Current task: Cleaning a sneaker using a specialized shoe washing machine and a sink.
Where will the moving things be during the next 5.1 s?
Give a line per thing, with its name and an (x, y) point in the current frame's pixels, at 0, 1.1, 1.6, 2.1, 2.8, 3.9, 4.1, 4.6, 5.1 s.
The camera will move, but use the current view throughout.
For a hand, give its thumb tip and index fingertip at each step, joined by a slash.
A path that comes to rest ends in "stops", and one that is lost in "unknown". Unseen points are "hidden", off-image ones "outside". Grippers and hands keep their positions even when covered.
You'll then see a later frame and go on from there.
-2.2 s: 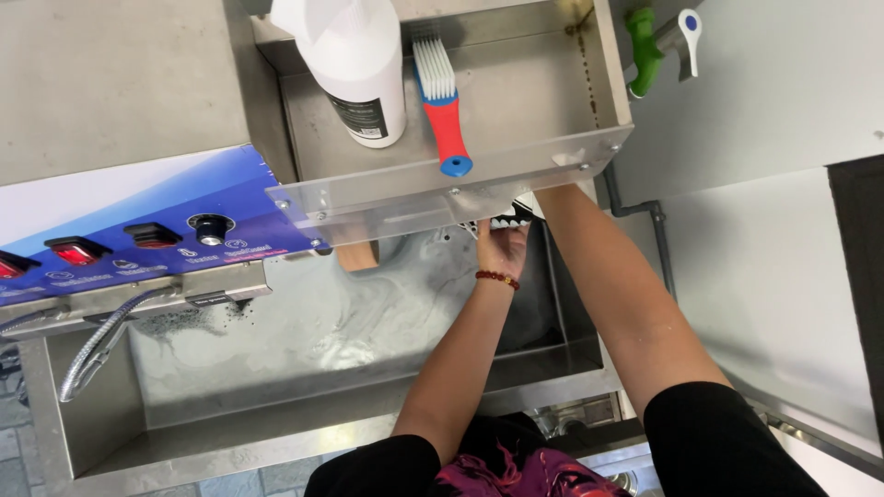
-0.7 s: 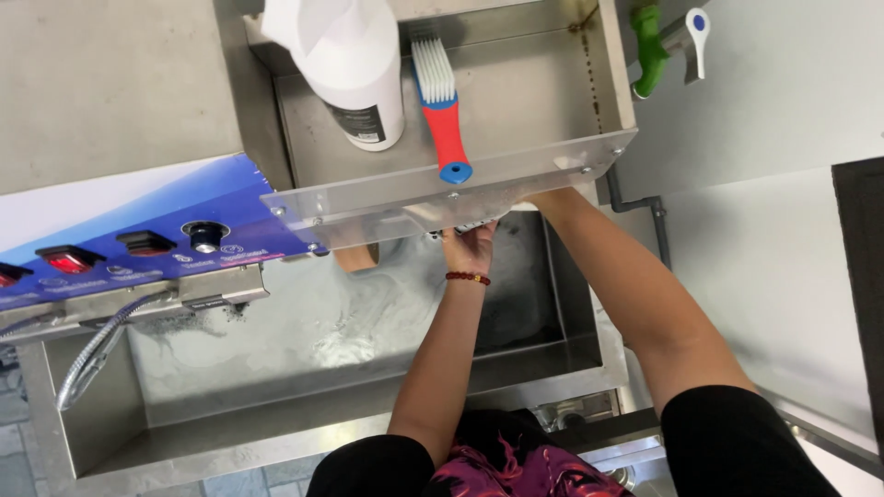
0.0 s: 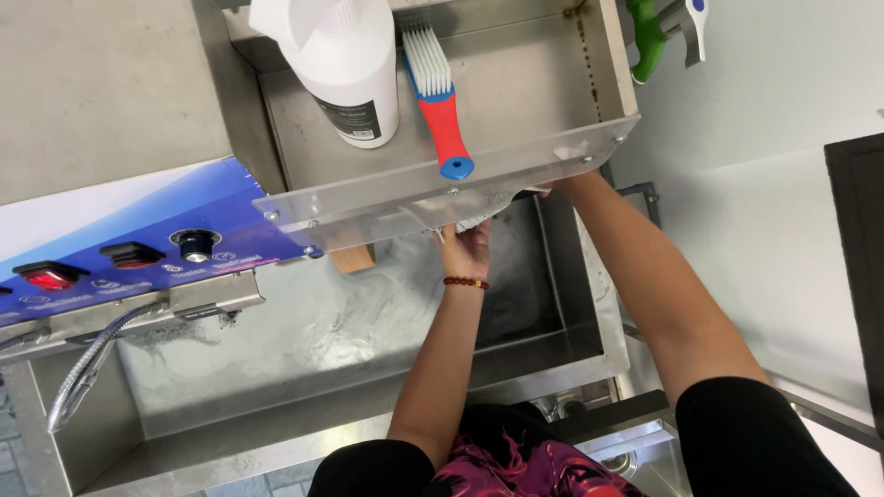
black and white sneaker: (486, 208) (529, 203) (548, 216) (514, 244) (496, 251) (497, 242) (498, 241) (498, 242) (515, 245)
left hand: (447, 210)/(446, 197) (501, 203)/(469, 202) (523, 211)/(498, 201) (503, 232)/(470, 208) (498, 250)/(453, 218) (490, 264)/(461, 232) (493, 267)/(462, 232) (492, 268)/(463, 225) (509, 268)/(490, 229)
right hand: (509, 179)/(509, 149) (545, 180)/(546, 183) (573, 220)/(568, 218) (525, 271)/(513, 264) (527, 193)/(517, 178) (509, 163)/(512, 143) (509, 162)/(511, 140) (506, 160)/(504, 139) (527, 163)/(528, 150)

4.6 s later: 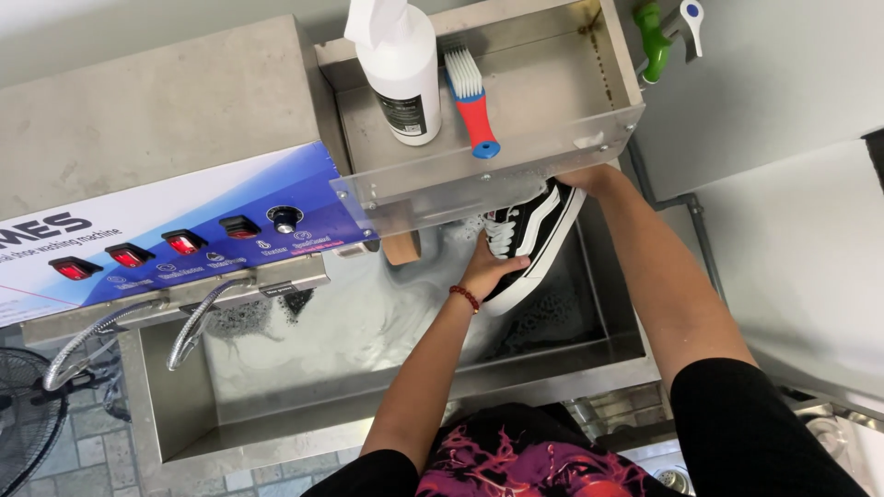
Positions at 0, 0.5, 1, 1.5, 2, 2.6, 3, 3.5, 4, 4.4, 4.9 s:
black and white sneaker: (533, 237) (549, 238) (511, 301) (354, 388) (283, 407) (267, 358) (259, 334) (256, 327) (261, 339) stops
left hand: (527, 258)/(501, 223) (542, 257)/(525, 226) (513, 327)/(480, 272) (363, 415)/(340, 338) (250, 448)/(266, 376) (253, 351)/(225, 342) (236, 311)/(236, 291) (240, 299)/(246, 291) (251, 313)/(253, 297) (236, 318)/(234, 299) (239, 323)/(240, 300)
right hand: (539, 163)/(537, 146) (557, 163)/(559, 154) (523, 300)/(539, 241) (362, 401)/(368, 332) (328, 375)/(360, 332) (264, 338)/(280, 312) (260, 307)/(257, 309) (245, 295)/(241, 296) (242, 319)/(251, 296) (250, 330)/(262, 305) (245, 329)/(253, 305)

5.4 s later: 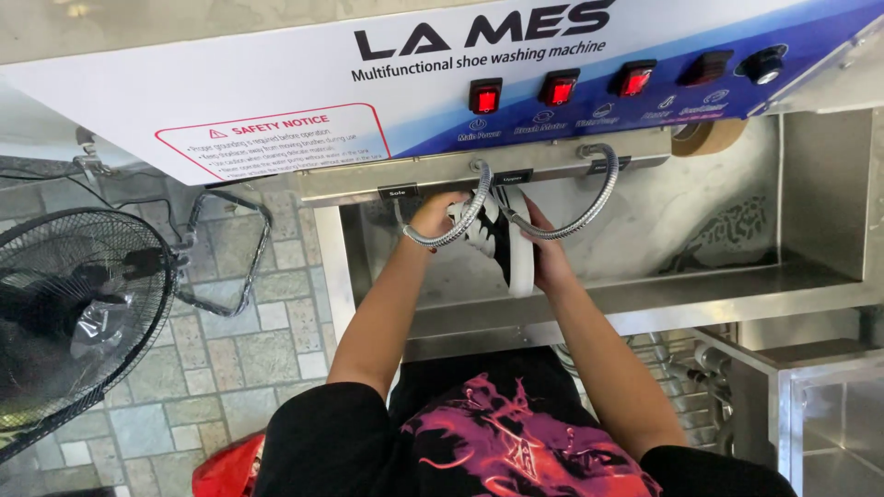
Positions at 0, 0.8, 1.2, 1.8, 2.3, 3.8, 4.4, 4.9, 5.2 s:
black and white sneaker: (500, 235) (502, 238) (506, 253) (492, 236) (489, 223) (492, 220) (495, 229) (529, 244) (554, 242)
left hand: (464, 194)/(474, 191) (482, 200)/(481, 183) (497, 254)/(499, 231) (488, 287)/(495, 264) (484, 236)/(481, 215) (502, 224)/(502, 203) (497, 255)/(499, 221) (520, 298)/(526, 267) (533, 292)/(520, 274)
right hand: (526, 230)/(517, 191) (527, 256)/(526, 204) (513, 266)/(515, 228) (537, 265)/(499, 249) (506, 233)/(514, 197) (505, 247)/(517, 205) (499, 280)/(528, 232) (581, 297)/(583, 275) (639, 346)/(635, 327)

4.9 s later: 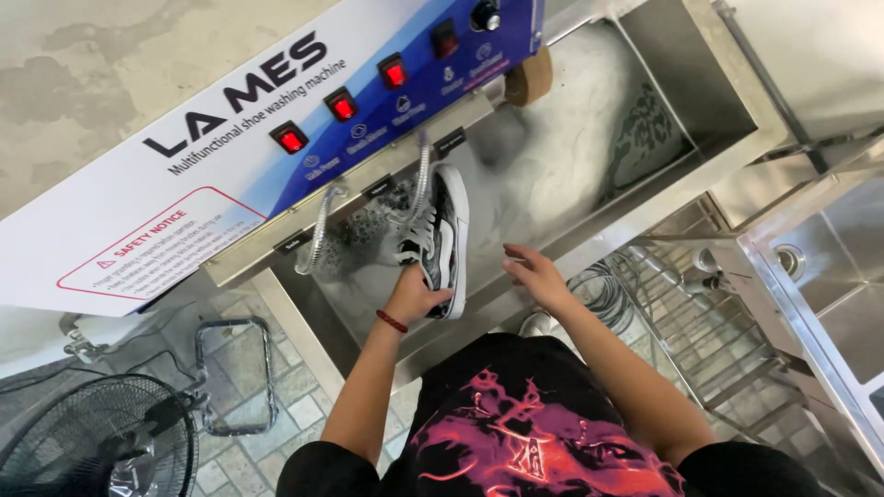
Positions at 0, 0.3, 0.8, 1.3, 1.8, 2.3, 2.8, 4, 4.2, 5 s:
black and white sneaker: (437, 240) (466, 228) (529, 223) (763, 216) outside outside (865, 414) (835, 398) (850, 391) outside
left hand: (450, 289)/(445, 261) (470, 280)/(453, 269) (532, 256)/(522, 229) (729, 258)/(739, 220) outside outside (860, 419)/(849, 408) (868, 378)/(847, 366) (875, 367)/(852, 368) outside
right hand: (507, 263)/(506, 245) (580, 282)/(574, 267) (741, 368)/(729, 355) (796, 451)/(781, 431) outside outside outside (850, 394)/(842, 384) (864, 402)/(848, 392) outside

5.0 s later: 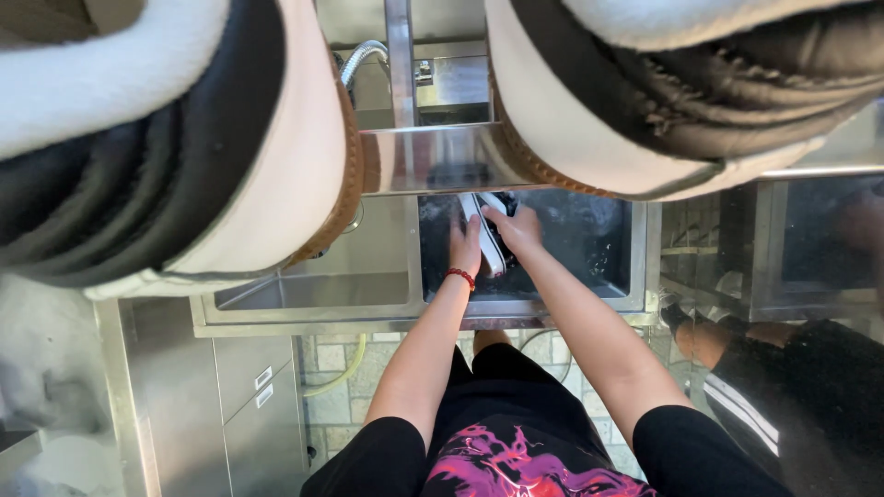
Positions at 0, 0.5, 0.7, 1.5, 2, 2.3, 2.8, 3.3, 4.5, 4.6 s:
black and white sneaker: (488, 228) (481, 228) (485, 229) (512, 229) (505, 237) (500, 241) (502, 242) (519, 247) (507, 240) (508, 239)
left hand: (474, 215)/(463, 203) (463, 209)/(460, 206) (466, 191)/(452, 184) (471, 193)/(461, 186) (466, 206)/(460, 200) (457, 209)/(454, 205) (466, 217)/(454, 215) (495, 264)/(489, 220) (472, 203)/(454, 195) (468, 205)/(452, 200)
right hand: (486, 210)/(503, 217) (474, 244)/(470, 227) (478, 254)/(484, 241) (532, 272)/(544, 265) (537, 215)/(535, 213) (527, 243)/(519, 217) (519, 246)/(521, 230) (536, 242)/(533, 228) (526, 235)/(528, 224) (528, 232)/(530, 222)

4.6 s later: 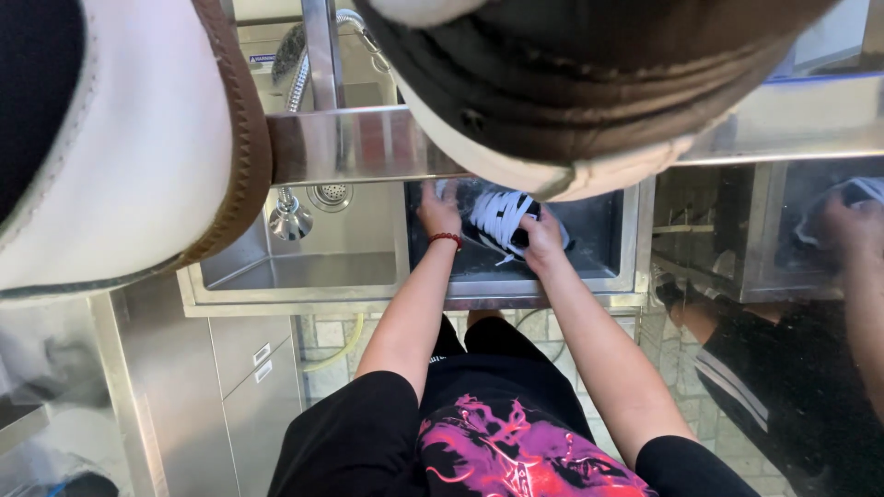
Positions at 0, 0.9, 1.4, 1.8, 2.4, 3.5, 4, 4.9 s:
black and white sneaker: (495, 218) (501, 197) (490, 200) (486, 203) (473, 198) (473, 185) (477, 194) (482, 205)
left hand: (454, 183)/(438, 177) (492, 197)/(476, 175) (474, 203)/(459, 184) (467, 198)/(460, 189) (471, 207)/(459, 194) (461, 197)/(466, 197) (446, 197)/(456, 208) (450, 200)/(468, 223)
right hand: (514, 211)/(516, 200) (500, 193)/(501, 189) (490, 196)/(491, 198) (505, 194)/(493, 203) (479, 223)/(476, 206) (479, 240)/(486, 222) (479, 203)/(476, 200) (460, 200)/(464, 199)

